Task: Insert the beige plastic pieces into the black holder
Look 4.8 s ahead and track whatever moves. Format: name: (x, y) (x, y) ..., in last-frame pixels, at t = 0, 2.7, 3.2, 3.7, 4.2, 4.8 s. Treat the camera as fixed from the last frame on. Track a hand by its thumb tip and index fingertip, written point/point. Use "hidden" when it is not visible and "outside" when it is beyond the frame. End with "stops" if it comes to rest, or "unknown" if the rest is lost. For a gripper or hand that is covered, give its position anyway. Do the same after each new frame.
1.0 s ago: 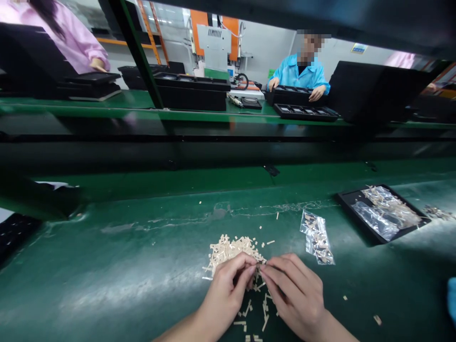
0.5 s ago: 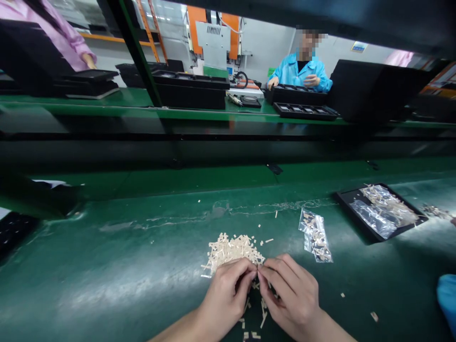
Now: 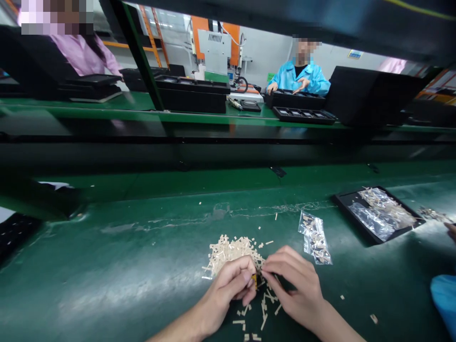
black plastic holder: hidden (227, 222) (248, 295) (249, 295) (248, 300) (248, 301)
left hand: (254, 268)/(250, 286) (229, 218)/(222, 211) (254, 299)/(247, 295) (252, 282)/(246, 290) stops

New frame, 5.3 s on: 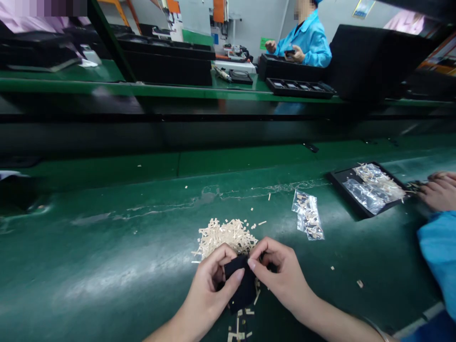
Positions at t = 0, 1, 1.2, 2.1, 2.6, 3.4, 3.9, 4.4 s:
black plastic holder: (240, 283) (242, 288) (243, 289) (245, 283) (244, 280) (219, 154) (230, 154) (230, 154)
left hand: (245, 268)/(235, 276) (243, 268)/(235, 274) (244, 269)/(236, 274) (245, 282)/(244, 246) (241, 276)/(249, 251) (212, 151)/(214, 153) (214, 196)/(219, 195) (237, 294)/(241, 298)
right hand: (250, 260)/(254, 266) (249, 254)/(250, 257) (248, 258)/(250, 259) (248, 281)/(255, 272) (251, 286)/(257, 276) (266, 227)/(269, 236) (251, 306)/(245, 313) (256, 307)/(253, 309)

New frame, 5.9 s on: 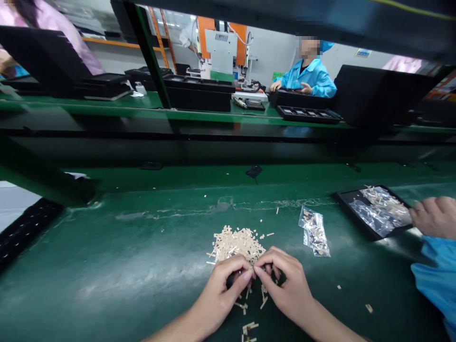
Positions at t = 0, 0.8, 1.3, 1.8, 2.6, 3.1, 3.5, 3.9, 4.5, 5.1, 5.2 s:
pile of beige plastic pieces: (237, 245) (237, 245) (237, 245) (237, 245) (237, 245) (237, 245) (237, 245) (237, 245) (244, 250) (238, 253) (238, 254)
small amber and black strip: (253, 269) (252, 270) (252, 262) (250, 266) (250, 271) (248, 269) (248, 286) (248, 290) (279, 231) stops
left hand: (254, 270)/(252, 286) (250, 277)/(254, 291) (249, 266)/(254, 278) (249, 269)/(248, 288) (249, 272)/(252, 289) (247, 267)/(242, 282) (248, 282)/(239, 292) (251, 287)/(241, 297) (243, 261)/(243, 235) (230, 237)/(232, 236) (230, 236)/(231, 237)
right hand: (259, 267)/(256, 272) (260, 275)/(253, 277) (267, 260)/(261, 258) (260, 272)/(253, 269) (258, 276)/(252, 278) (268, 255)/(264, 261) (261, 288)/(250, 289) (259, 291)/(251, 294) (280, 230)/(282, 236) (277, 233)/(280, 238) (277, 233)/(280, 238)

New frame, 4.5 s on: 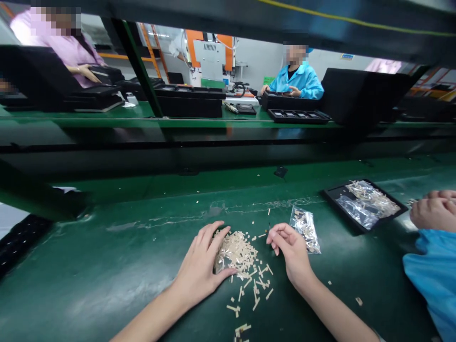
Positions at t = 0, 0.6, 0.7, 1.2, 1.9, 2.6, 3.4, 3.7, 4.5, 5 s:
pile of beige plastic pieces: (237, 253) (231, 256) (230, 257) (236, 256) (227, 250) (226, 247) (232, 250) (225, 256) (223, 254) (234, 242)
small amber and black strip: (269, 231) (266, 234) (265, 232) (268, 229) (281, 224) (289, 221) (281, 226) (276, 228) (272, 230) (270, 232)
left hand: (234, 264)/(233, 238) (219, 240)/(221, 240) (218, 240)/(221, 240) (238, 266)/(242, 250) (257, 264)/(268, 243) (278, 237)/(282, 218) (238, 263)/(234, 226) outside/(220, 300) (222, 285)/(215, 245) (257, 254)/(242, 215)
right hand: (269, 230)/(271, 236) (266, 233)/(269, 238) (267, 233)/(269, 238) (269, 231)/(272, 235) (283, 224)/(284, 229) (290, 220)/(290, 225) (284, 225)/(284, 230) (278, 228)/(279, 233) (274, 231)/(276, 234) (272, 232)/(274, 237)

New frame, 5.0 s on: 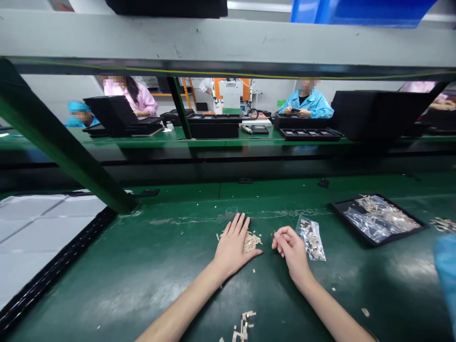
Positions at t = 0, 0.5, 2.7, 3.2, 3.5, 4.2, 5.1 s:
black plastic holder: (149, 193) (149, 193) (149, 193) (172, 189) (179, 188) (236, 242) (239, 243)
pile of beige plastic pieces: (244, 242) (241, 240) (238, 235) stops
small amber and black strip: (274, 234) (268, 242) hidden hidden hidden (257, 251) (253, 263)
left hand: (263, 253)/(251, 219) (228, 216)/(236, 214) unknown
right hand: (275, 233)/(278, 238) (265, 239)/(269, 244) (257, 249)/(262, 254) unknown

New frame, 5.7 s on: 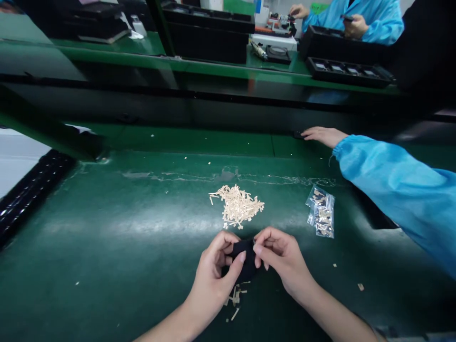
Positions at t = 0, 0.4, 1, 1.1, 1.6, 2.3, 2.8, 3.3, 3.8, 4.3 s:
left hand: (244, 250)/(240, 255) (244, 250)/(239, 254) (244, 251)/(240, 257) (245, 252)/(240, 256) (244, 252)/(239, 256) (246, 249)/(239, 250) (243, 251)/(236, 252) (245, 251)/(238, 251) (251, 262)/(247, 229) (243, 255)/(248, 231)
right hand: (253, 245)/(258, 250) (256, 242)/(259, 249) (254, 242)/(259, 250) (254, 242)/(259, 250) (254, 243)/(259, 249) (255, 242)/(260, 248) (255, 244)/(258, 249) (255, 248)/(259, 249) (253, 255)/(259, 256) (253, 259)/(258, 258)

